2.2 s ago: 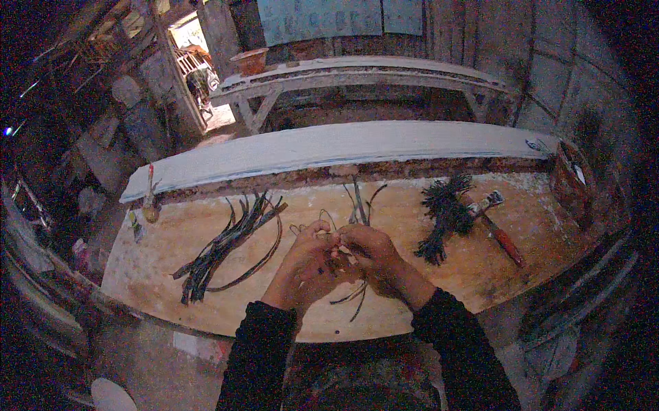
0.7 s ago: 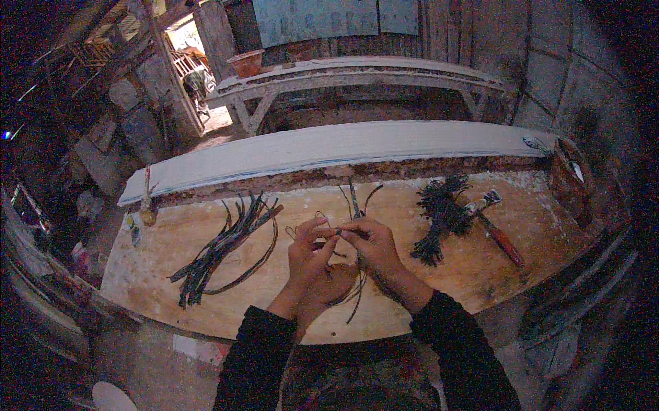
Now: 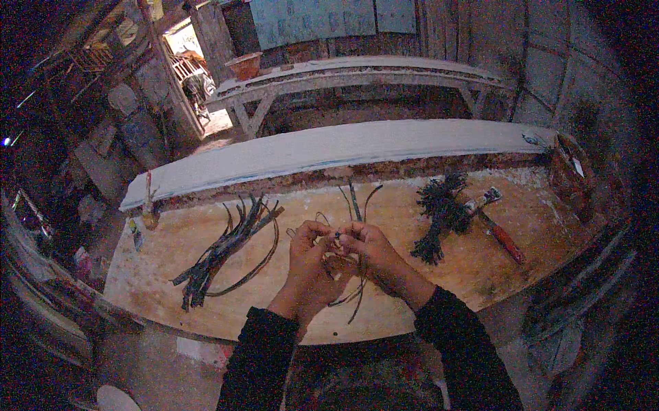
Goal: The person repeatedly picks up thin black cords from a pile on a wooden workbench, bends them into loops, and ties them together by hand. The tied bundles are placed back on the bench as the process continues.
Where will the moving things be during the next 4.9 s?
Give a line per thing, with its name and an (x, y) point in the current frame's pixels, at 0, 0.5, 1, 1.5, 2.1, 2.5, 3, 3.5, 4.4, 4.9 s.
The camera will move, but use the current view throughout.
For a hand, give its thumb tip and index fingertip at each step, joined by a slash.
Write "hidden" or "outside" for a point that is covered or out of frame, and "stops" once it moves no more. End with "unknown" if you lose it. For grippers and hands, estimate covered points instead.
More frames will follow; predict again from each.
thin black cord: (337, 235) (340, 237) (334, 240) (329, 234) (345, 234) (347, 239) (338, 217) (340, 220) (331, 205) (324, 217)
left hand: (334, 238)/(329, 233) (342, 241)/(340, 234) (340, 240)/(340, 237) (319, 225)/(317, 227) (339, 248)/(339, 229) (334, 243)/(336, 233) (317, 227)/(312, 228) (328, 235)/(325, 239) (306, 218)/(299, 206) (306, 219)/(304, 219)
right hand: (340, 239)/(336, 238) (344, 238)/(347, 239) (337, 241)/(339, 237) (332, 240)/(341, 236) (355, 220)/(353, 206) (345, 231)/(343, 218) (370, 209)/(366, 202) (349, 234)/(353, 220) (346, 235)/(355, 235) (341, 241)/(350, 242)

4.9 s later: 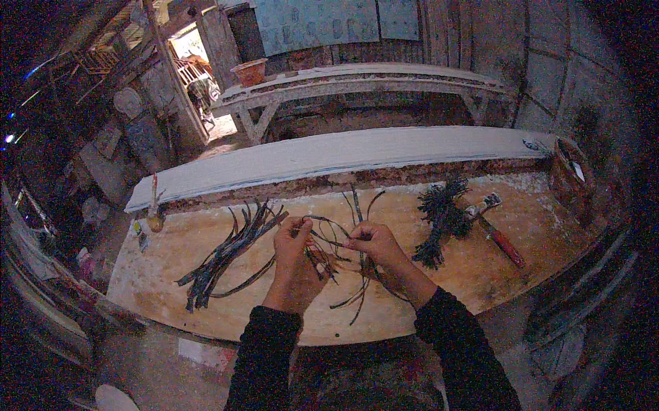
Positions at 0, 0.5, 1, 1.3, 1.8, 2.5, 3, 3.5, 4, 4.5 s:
thin black cord: (327, 221) (331, 226) (325, 239) (321, 242) (366, 242) (318, 247) (361, 245) (328, 232) (327, 246) (355, 243)
left hand: (309, 223)/(307, 223) (317, 226)/(311, 219) (308, 223)/(307, 223) (311, 225)/(308, 223) (351, 264)/(350, 260) (313, 224)/(309, 225) (349, 262)/(349, 260) (313, 226)/(308, 228) (323, 232)/(319, 232) (348, 262)/(344, 261)
right hand: (344, 245)/(353, 245) (343, 249)/(350, 247) (338, 257)/(337, 257) (340, 262)/(339, 264) (369, 222)/(370, 218) (337, 270)/(333, 268) (361, 226)/(363, 224) (351, 240)/(353, 236) (341, 262)/(342, 257) (365, 224)/(365, 216)

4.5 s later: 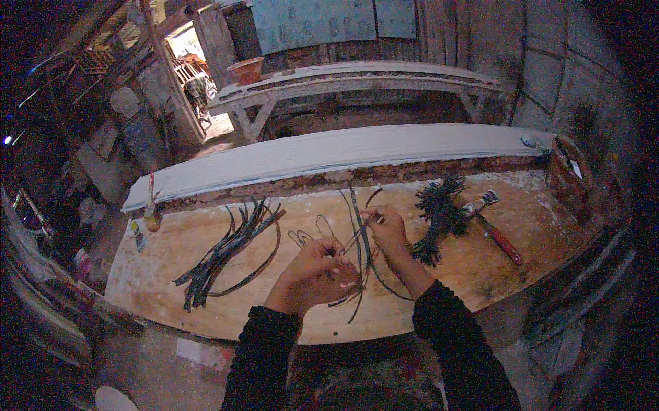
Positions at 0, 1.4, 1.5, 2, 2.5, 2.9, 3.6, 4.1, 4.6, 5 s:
thin black cord: (352, 239) (361, 236) (361, 236) (343, 223) (315, 244) (349, 239) (341, 227) (306, 246) (335, 226) (353, 243)
left hand: (346, 259)/(341, 258) (360, 265)/(353, 264) (362, 266)/(354, 264) (320, 233)/(317, 237) (306, 224)/(302, 227) (336, 248)/(333, 248) (325, 237)/(319, 241) (301, 228)/(296, 233) (322, 241)/(321, 243) (348, 262)/(347, 266)
right hand: (362, 220)/(362, 213) (366, 220)/(363, 211) (363, 218)/(360, 213) (359, 219)/(362, 217) (330, 268)/(327, 261) (360, 220)/(361, 216) (360, 220)/(366, 217) (318, 274)/(317, 273) (344, 235)/(351, 231) (355, 221)/(356, 216)

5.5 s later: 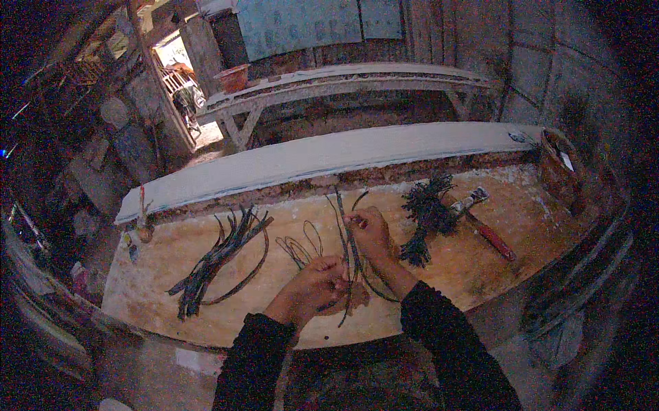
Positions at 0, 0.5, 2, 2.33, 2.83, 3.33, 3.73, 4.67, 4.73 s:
thin black cord: (347, 245) (322, 227) (312, 250) (309, 255) hidden hidden hidden hidden hidden
thin black cord: (348, 261) (348, 261) (348, 261) (343, 262) (351, 262) (325, 259) (315, 242) (328, 211) (332, 211)
left hand: (343, 266)/(339, 273) (299, 231)/(299, 236) (294, 229)/(292, 234) (286, 226)/(280, 219) (296, 232)/(290, 218) (328, 257)/(319, 227) (276, 223)/(278, 218) (296, 248)/(283, 225) (295, 246)/(286, 225)
right hand: (345, 222)/(350, 217) (344, 226)/(349, 223) (333, 269)/(337, 264) (347, 237)/(352, 231) (348, 249)/(348, 236) (331, 251)/(328, 244) (329, 255)/(327, 250) (387, 193)/(380, 201) (393, 191)/(385, 197)

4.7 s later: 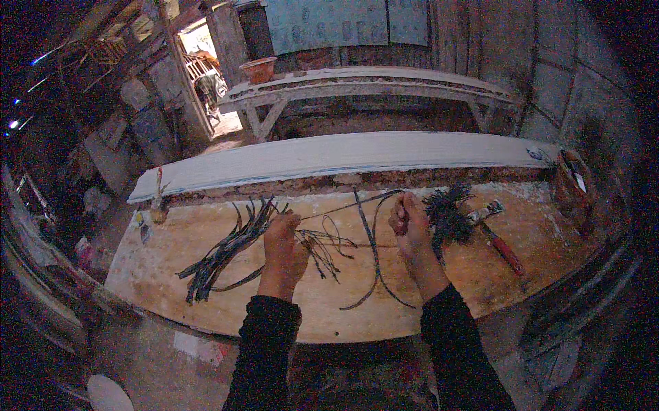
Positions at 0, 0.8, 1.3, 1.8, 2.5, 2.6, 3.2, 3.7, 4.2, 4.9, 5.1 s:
thin black cord: (348, 206) (339, 232) (346, 234) (343, 233) (341, 232) (336, 232) (336, 231) (329, 226) (338, 231) (339, 237) (343, 237)
left hand: (305, 241)/(298, 219) (334, 236)/(336, 237) (346, 244)/(349, 244) (350, 245)/(353, 246) (344, 239)/(348, 242) (339, 237)/(343, 241) (340, 240)/(345, 243) (331, 233)/(332, 233) (337, 239)/(335, 241) (339, 242)/(332, 231) (342, 243)/(336, 230)
right hand: (408, 193)/(400, 199) (348, 234)/(349, 237) (348, 239)/(350, 239) (346, 240)/(350, 240) (349, 238)/(351, 238) (349, 238)/(349, 235) (346, 254)/(341, 243) (341, 247)/(343, 246) (345, 244)/(348, 240) (344, 247)/(343, 238) (346, 242)/(349, 236)

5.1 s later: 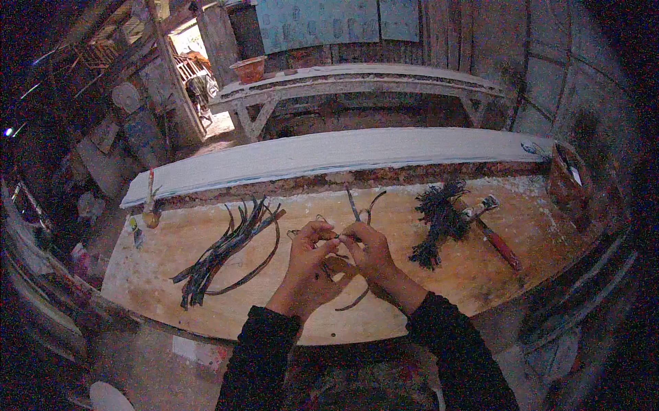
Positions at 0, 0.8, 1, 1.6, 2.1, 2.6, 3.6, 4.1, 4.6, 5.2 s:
left hand: (338, 242)/(331, 229) (344, 249)/(341, 233) (343, 250)/(341, 233) (337, 244)/(328, 221) (335, 241)/(323, 223) (337, 244)/(335, 237) (333, 240)/(331, 240) (328, 232)/(327, 234) (335, 236)/(334, 240) (338, 243)/(334, 227)

